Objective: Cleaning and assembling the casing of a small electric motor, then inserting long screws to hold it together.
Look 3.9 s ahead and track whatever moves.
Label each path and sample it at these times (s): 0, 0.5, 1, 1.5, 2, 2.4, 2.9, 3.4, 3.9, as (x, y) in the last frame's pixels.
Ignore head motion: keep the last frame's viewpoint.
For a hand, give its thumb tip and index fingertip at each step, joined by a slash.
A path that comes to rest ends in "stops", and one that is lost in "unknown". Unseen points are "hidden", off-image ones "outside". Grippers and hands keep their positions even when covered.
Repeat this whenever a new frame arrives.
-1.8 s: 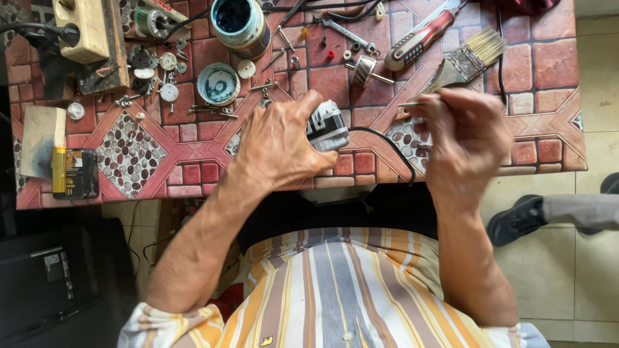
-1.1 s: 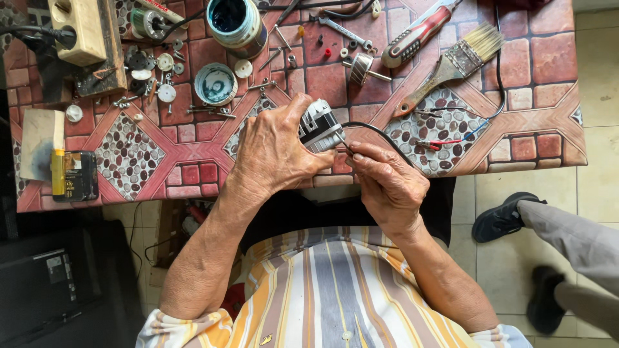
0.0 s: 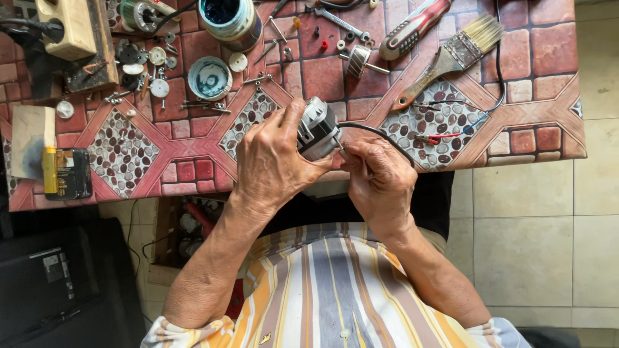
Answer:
small silver and black electric motor: (315, 130) (316, 123) (315, 126) (306, 130) (305, 132) (304, 132) (303, 133) (314, 136) (307, 128)
left hand: (346, 153)/(306, 104) (343, 145)/(304, 94) (338, 141)/(306, 95) (332, 160)/(314, 121) (327, 152)/(309, 126) (320, 147)/(306, 128) (315, 146)/(304, 131) (325, 151)/(317, 125) (322, 149)/(314, 123)
right hand: (346, 146)/(346, 148) (343, 146)/(344, 148) (331, 145)/(333, 144) (334, 180)/(325, 160) (303, 126)/(302, 114) (246, 70)/(260, 81) (221, 102)/(230, 97) (227, 85)/(235, 95) (343, 145)/(329, 147)

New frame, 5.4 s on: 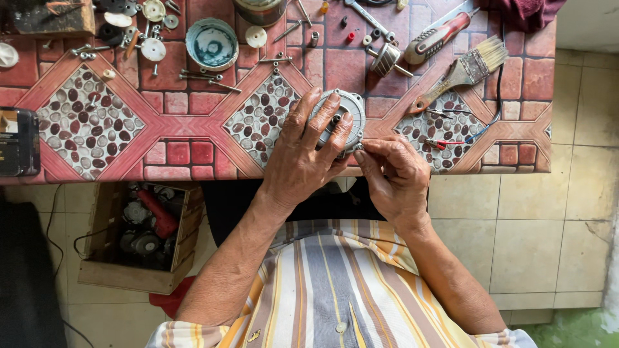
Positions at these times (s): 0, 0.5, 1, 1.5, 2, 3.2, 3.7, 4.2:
left hand: (356, 147)/(354, 114) (356, 147)/(355, 114) (370, 151)/(352, 115) (365, 148)/(354, 116) (364, 143)/(350, 109) (366, 136)/(353, 106) (360, 131)/(351, 107) (353, 130)/(345, 104)
right hand: (359, 149)/(365, 143) (356, 171)/(365, 147) (440, 173)/(446, 166) (421, 185)/(424, 179) (467, 177)/(469, 173) (559, 138)/(561, 138) unknown

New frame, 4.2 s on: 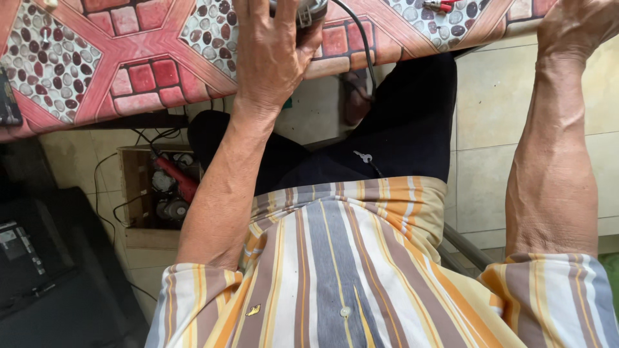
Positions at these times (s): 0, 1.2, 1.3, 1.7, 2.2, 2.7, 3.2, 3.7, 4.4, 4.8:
small silver and black electric motor: (305, 10) outside outside outside outside outside outside outside outside outside
left hand: (323, 13)/outside outside outside outside outside outside outside outside outside outside
right hand: outside/(574, 0) outside outside outside outside outside outside (327, 53)/(298, 27) (335, 54)/(305, 6) (324, 37)/(294, 22)

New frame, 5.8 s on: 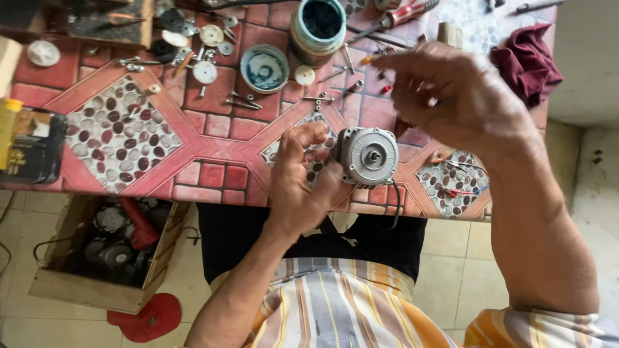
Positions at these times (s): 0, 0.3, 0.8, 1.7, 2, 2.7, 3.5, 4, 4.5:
small silver and black electric motor: (368, 156) (368, 156) (357, 155) (417, 190) (419, 194) (417, 199) (368, 189) (371, 198) (363, 203)
long steel screw: (317, 130) (334, 134) (354, 145) (394, 168) (397, 175) hidden hidden hidden hidden
left hand: (335, 163)/(327, 133) (334, 143)/(326, 123) (293, 136)/(293, 133) (391, 184)/(386, 177) (394, 191)/(391, 182) (387, 187)/(385, 176) (390, 209)/(362, 158) (379, 201)/(360, 166) (370, 199)/(353, 169)
right hand: (397, 94)/(371, 69) (338, 134)/(353, 115) (329, 191)/(356, 104) (465, 206)/(401, 136) (454, 223)/(404, 144) (417, 248)/(406, 155) (361, 203)/(397, 151) (345, 159)/(332, 136) (249, 95)/(259, 99)

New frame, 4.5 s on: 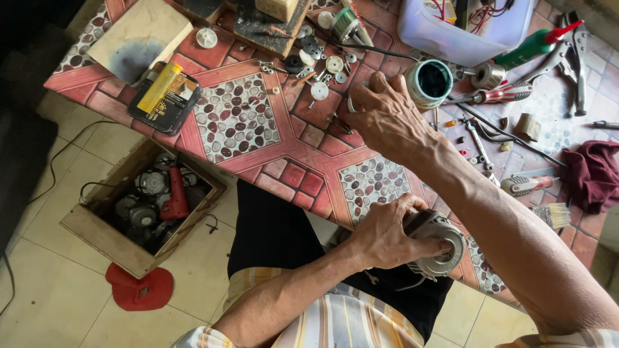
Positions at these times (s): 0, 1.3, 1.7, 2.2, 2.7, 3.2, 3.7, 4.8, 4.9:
small silver and black electric motor: (435, 245) (437, 249) (439, 248) (440, 247) (441, 246) (472, 261) (500, 283) (506, 287) (505, 287)
small steel nut: hidden hidden hidden hidden hidden (483, 254) hidden (507, 271) (508, 273)
left hand: (442, 244)/(424, 213) (450, 251)/(431, 219) (453, 251)/(432, 222) (455, 252)/(434, 217) (456, 254)/(439, 218) (491, 268)/(474, 235) (514, 295)/(506, 257) (520, 296)/(510, 261) (521, 296)/(511, 261)
right hand: (351, 121)/(359, 127) (458, 232)/(446, 214) (455, 223)/(453, 219) (454, 226)/(452, 221) (460, 226)/(468, 235) (491, 262)/(493, 261) (524, 283)/(528, 281) (533, 287)/(527, 280) (531, 286)/(530, 279)

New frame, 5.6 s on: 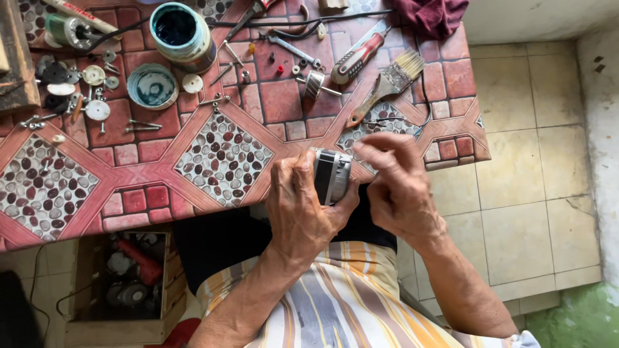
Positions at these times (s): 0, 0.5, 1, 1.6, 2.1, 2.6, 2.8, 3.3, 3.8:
small silver and black electric motor: (331, 177) (313, 176) (288, 166) (293, 169) (298, 170) stops
left hand: (353, 174)/(314, 152) (338, 176)/(300, 149) (315, 164)/(272, 142) (317, 166)/(275, 143) (323, 166)/(280, 143) stops
right hand: (374, 177)/(345, 153) (338, 163)/(340, 160) (308, 152)/(306, 147) (310, 151)/(309, 139) (313, 150)/(313, 145) (317, 153)/(318, 148) (320, 152)/(317, 147) (320, 147)/(319, 147) (318, 144)/(318, 142)

